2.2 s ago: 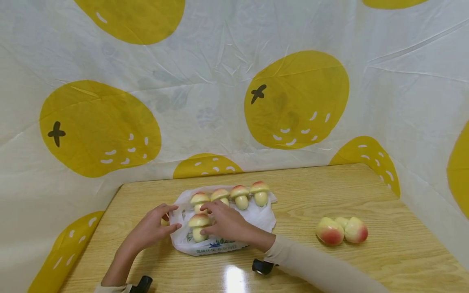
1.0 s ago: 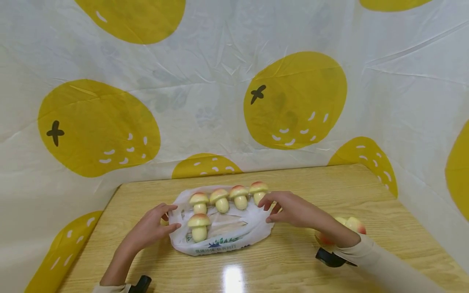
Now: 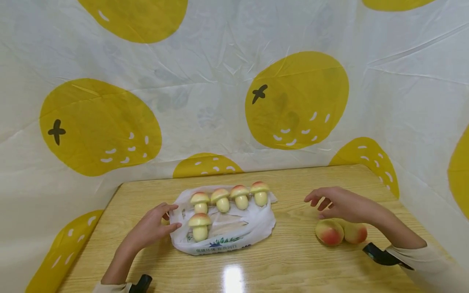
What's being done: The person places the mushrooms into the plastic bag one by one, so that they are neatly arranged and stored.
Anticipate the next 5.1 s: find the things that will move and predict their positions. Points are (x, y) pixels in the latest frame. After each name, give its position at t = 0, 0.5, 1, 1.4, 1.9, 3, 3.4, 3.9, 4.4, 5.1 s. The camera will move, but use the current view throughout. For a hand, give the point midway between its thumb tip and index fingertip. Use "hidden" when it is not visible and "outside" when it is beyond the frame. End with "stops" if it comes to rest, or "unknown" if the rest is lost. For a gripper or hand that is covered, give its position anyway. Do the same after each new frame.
yellow toy mushroom with red-tipped cap: (330, 232) (330, 232) (319, 229) (310, 225) (306, 223) (303, 215) (294, 209) (282, 204) (269, 202) (252, 201)
right hand: (316, 212) (334, 220) (330, 223) (319, 223) (309, 223) (306, 216) (297, 210) (286, 205) (273, 204) (257, 202)

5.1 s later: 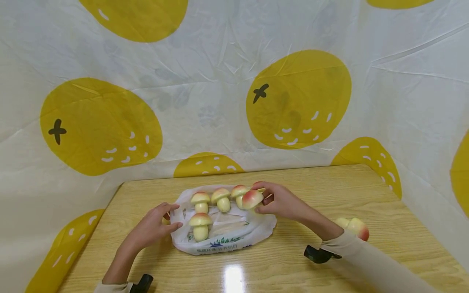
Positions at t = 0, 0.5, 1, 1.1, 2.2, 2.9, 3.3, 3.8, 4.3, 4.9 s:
yellow toy mushroom with red-tipped cap: (253, 201) (242, 207) (232, 211) (231, 213) (225, 221) stops
right hand: (258, 202) (246, 207) (235, 211) (234, 212) (231, 218) (231, 216) (230, 217) (245, 217) (273, 216) (303, 221)

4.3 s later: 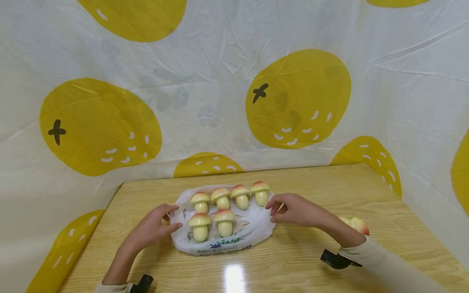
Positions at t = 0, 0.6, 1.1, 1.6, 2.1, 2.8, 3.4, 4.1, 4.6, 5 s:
yellow toy mushroom with red-tipped cap: (356, 225) (356, 225) (356, 225) (356, 225) (353, 232) (307, 213) (312, 216) (311, 213) (309, 212) (306, 211)
right hand: (273, 216) (303, 221) (325, 218) (340, 219) (341, 224) (308, 206) (318, 213) (319, 213) (314, 213) (310, 212)

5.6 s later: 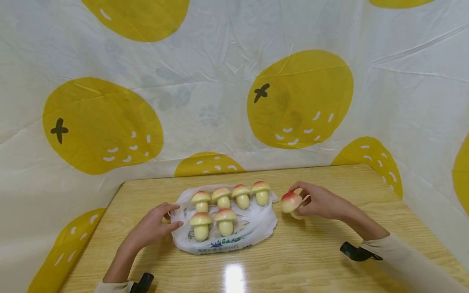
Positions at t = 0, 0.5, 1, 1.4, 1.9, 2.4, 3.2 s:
yellow toy mushroom with red-tipped cap: (292, 204) (277, 199) (263, 199) (252, 203) (249, 210) (249, 216) (246, 217)
right hand: (297, 205) (282, 199) (267, 200) (257, 203) (253, 210) (254, 216) (256, 215)

